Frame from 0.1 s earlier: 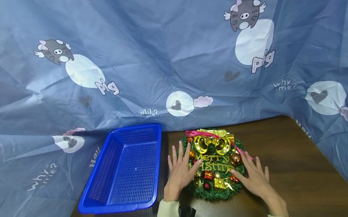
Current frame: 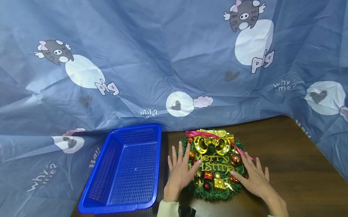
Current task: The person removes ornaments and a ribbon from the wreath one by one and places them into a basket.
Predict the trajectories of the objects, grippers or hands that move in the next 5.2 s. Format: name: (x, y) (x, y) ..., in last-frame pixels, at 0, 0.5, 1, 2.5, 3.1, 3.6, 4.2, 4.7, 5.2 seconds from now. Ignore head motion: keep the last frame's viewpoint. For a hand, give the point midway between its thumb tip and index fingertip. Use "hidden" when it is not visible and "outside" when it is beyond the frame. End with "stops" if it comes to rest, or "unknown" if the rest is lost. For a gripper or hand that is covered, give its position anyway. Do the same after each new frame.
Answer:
orange ball ornament: (192, 155) (192, 155) (192, 155) (191, 154) (191, 153) (190, 153) (190, 153) (188, 149) (187, 146)
right hand: (232, 158) (233, 163) (232, 167) (232, 175) stops

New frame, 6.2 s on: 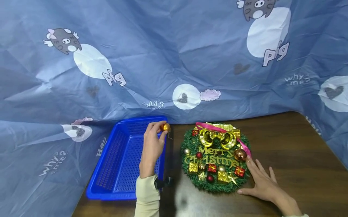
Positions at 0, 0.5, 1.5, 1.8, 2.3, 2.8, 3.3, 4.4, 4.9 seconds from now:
orange ball ornament: (165, 127) (145, 129) (152, 144) hidden hidden hidden hidden hidden hidden
left hand: (165, 125) (146, 127) (151, 144) (152, 146) (152, 146) (152, 146) (153, 146) (151, 145) (157, 138)

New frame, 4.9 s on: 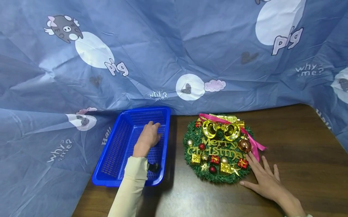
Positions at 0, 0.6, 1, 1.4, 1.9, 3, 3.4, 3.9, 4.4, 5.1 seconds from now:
small pale gold ball ornament: (190, 142) (190, 142) (190, 142) (190, 142) (191, 142) (189, 138) (189, 136) (184, 131) (173, 125) (151, 126)
left hand: (160, 129) (177, 128) (186, 134) (189, 138) (190, 139) (188, 136) (187, 135) (183, 130) (174, 124) (151, 125)

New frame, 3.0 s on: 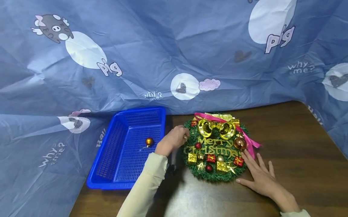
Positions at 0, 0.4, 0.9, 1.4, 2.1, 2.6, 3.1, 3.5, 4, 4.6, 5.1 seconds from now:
small pale gold ball ornament: (185, 137) (185, 136) (180, 131) (168, 125) (146, 127) (138, 132) (139, 138) (140, 141) (141, 144) stops
left hand: (184, 136) (183, 135) (179, 130) (169, 124) (147, 125) (140, 131) (140, 137) (142, 140) (143, 131) (161, 127) (172, 127)

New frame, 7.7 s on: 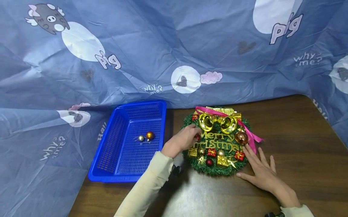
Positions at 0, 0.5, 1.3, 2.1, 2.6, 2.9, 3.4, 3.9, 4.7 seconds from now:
small red ball ornament: (197, 137) (193, 134) (183, 126) (154, 120) (151, 123) (153, 126) (155, 129) (156, 130) (158, 134)
left hand: (196, 135) (193, 132) (183, 126) (155, 120) (153, 123) (154, 124) (156, 128) (158, 131) (156, 122)

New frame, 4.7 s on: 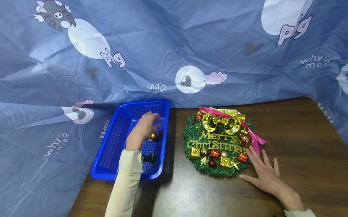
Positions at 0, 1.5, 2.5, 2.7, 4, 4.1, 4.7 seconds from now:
small shiny gold ball ornament: (204, 152) (204, 152) hidden hidden (203, 145) (202, 143) (196, 139)
left hand: (159, 122) (205, 144) (204, 149) (204, 150) (203, 143) (202, 142) (197, 137)

